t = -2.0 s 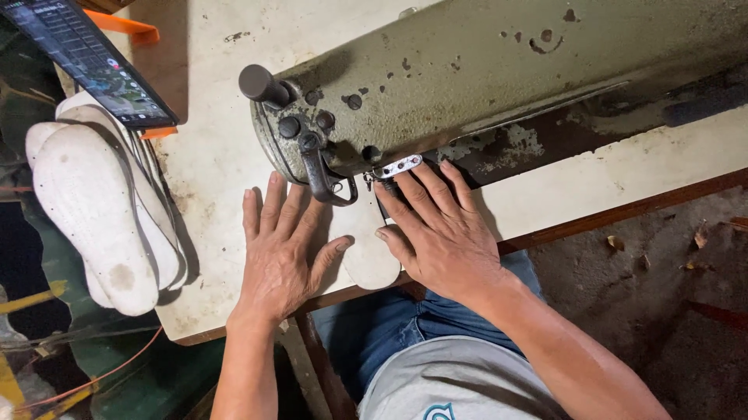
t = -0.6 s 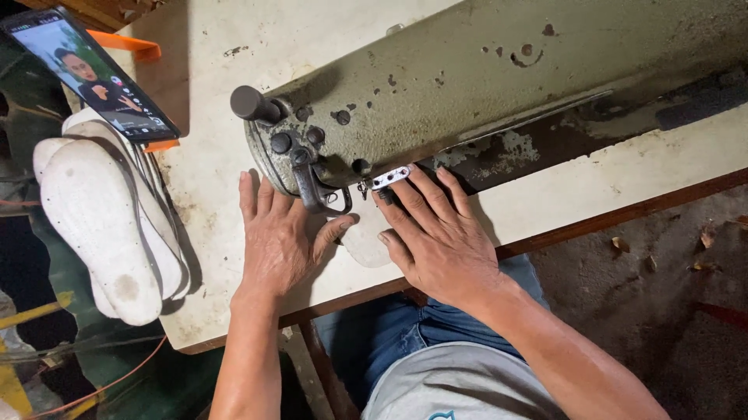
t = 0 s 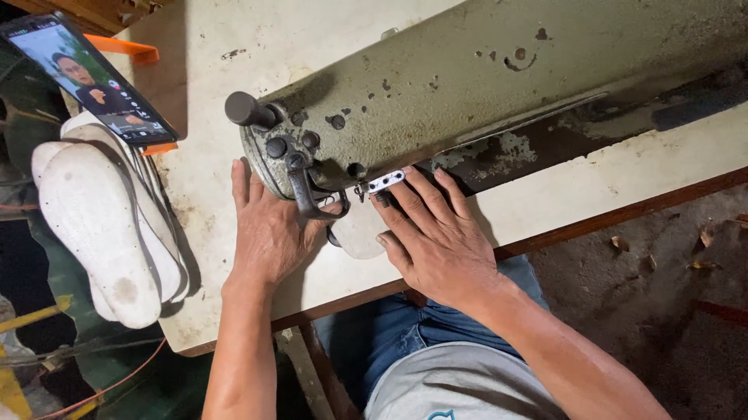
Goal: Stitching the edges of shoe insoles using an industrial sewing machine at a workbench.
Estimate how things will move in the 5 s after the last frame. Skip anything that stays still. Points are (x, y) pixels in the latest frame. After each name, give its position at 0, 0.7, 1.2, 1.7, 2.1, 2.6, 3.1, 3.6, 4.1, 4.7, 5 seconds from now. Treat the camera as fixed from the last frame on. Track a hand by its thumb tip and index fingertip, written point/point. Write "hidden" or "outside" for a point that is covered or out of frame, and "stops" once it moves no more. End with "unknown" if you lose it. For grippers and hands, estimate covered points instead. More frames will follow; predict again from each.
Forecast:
white shoe insole: (338, 165) (331, 151) (328, 139) (326, 124) (323, 119) (316, 115) (299, 123) (283, 162) (281, 195) (292, 225) (313, 243)
left hand: (337, 209)/(315, 175) (307, 192)/(297, 148) (311, 185)/(307, 133) (317, 176)/(303, 112) (317, 176)/(284, 100) (316, 172)/(278, 101) (307, 179)/(250, 113) (302, 203)/(270, 156) (299, 214)/(274, 205) (320, 245)/(291, 220) (343, 269)/(307, 237)

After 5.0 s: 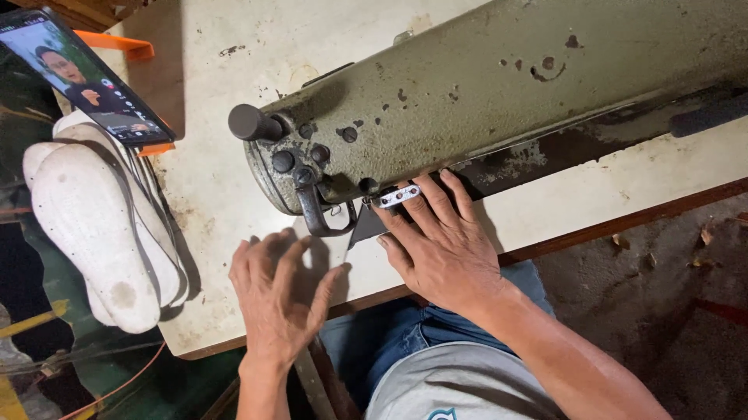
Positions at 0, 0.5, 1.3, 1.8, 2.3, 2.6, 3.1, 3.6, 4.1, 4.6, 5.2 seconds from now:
white shoe insole: (313, 247) (348, 250) (350, 236) (347, 228) (342, 221) (339, 217) (336, 208) (332, 194) (327, 181) (322, 170) (314, 157)
left hand: (344, 274)/(307, 242) (382, 337)/(350, 271) (375, 329)/(357, 269) (375, 320)/(354, 262) (376, 314)/(356, 253) (376, 307)/(353, 247) (375, 298)/(352, 239) (371, 284)/(347, 229) (365, 273)/(341, 221) (353, 263)/(331, 217) (351, 248)/(328, 219)

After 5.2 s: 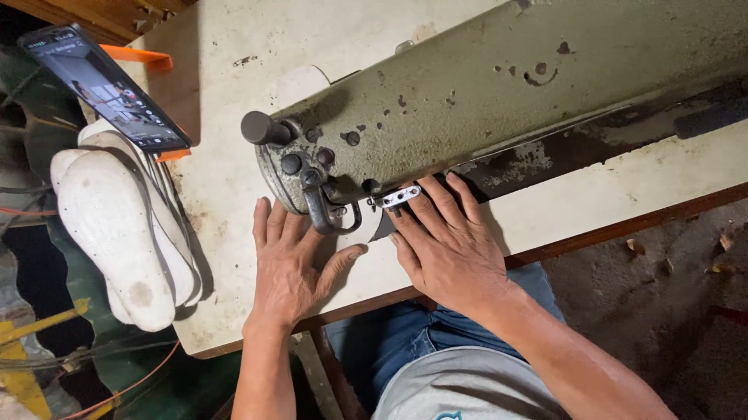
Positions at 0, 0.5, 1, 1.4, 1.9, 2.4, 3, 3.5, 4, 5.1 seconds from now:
white shoe insole: (325, 162) (317, 158) (304, 162) (299, 166) (294, 176) (292, 188) hidden hidden (336, 241) (369, 229)
left hand: (360, 250)/(338, 221) (361, 243)/(333, 212) (353, 242)/(335, 200) (354, 232)/(340, 200) (357, 221)/(325, 178) (360, 217)/(318, 180) (345, 221)/(317, 172) (331, 244)/(342, 223) (366, 261)/(344, 235) (397, 321)/(350, 235)

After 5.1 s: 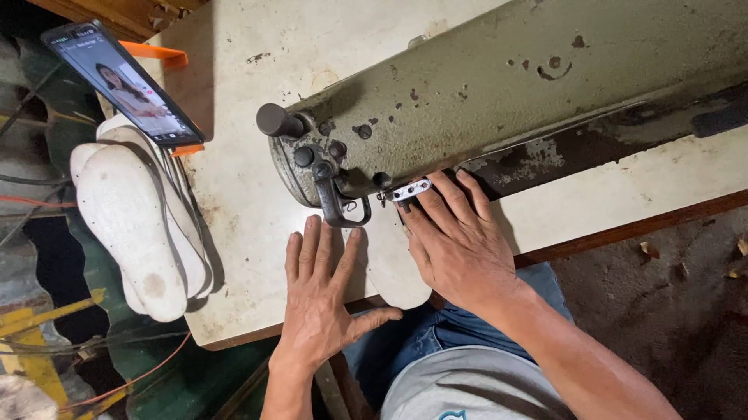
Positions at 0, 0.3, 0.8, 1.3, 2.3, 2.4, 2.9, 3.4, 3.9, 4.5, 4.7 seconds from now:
white shoe insole: (376, 224) (375, 217) (370, 206) (369, 193) (357, 172) (356, 170) (351, 159) (347, 148) (345, 137) (340, 124) (337, 123)
left hand: (402, 316)/(357, 230) (400, 307)/(357, 226) (393, 296)/(353, 216) (389, 282)/(351, 212) (384, 261)/(330, 194) (383, 258)/(335, 182) (379, 247)/(334, 182) (374, 233)/(334, 157) (369, 225)/(340, 151) (365, 206)/(345, 154) (362, 202)/(344, 152)

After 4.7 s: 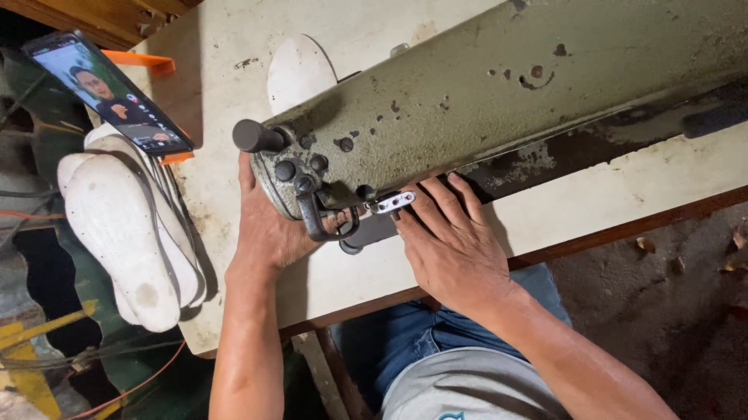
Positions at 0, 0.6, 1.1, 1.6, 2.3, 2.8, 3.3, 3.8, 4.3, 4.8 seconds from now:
white shoe insole: (326, 129) (318, 120) (294, 148) (283, 193) (315, 238) (357, 254) (371, 248) (369, 241) (365, 234) (363, 224)
left hand: (354, 210)/(334, 158) (340, 202)/(306, 126) (342, 213)/(318, 171) (338, 223)/(299, 235) (353, 255)/(325, 228) (376, 307)/(346, 271) (398, 343)/(372, 286) (392, 335)/(368, 282) (390, 325)/(366, 270) (388, 316)/(364, 263)

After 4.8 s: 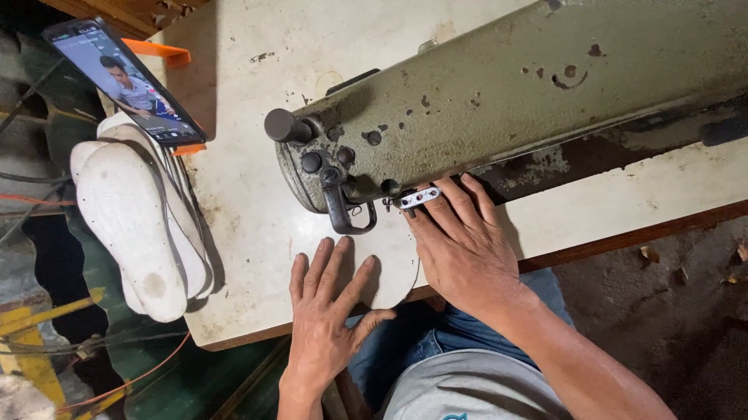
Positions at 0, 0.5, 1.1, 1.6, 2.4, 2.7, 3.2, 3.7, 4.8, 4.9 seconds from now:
white shoe insole: (373, 219) (368, 212) (363, 202) (359, 191) (353, 172) (349, 167) (345, 157) (342, 152) (307, 158) (305, 160)
left hand: (394, 313)/(373, 259) (390, 305)/(370, 251) (388, 294)/(366, 241) (385, 285)/(362, 232) (382, 268)/(359, 220) (376, 267)/(349, 211) (369, 259)/(341, 206) (360, 250)/(337, 211) (375, 231)/(348, 186) (375, 230)/(348, 183)

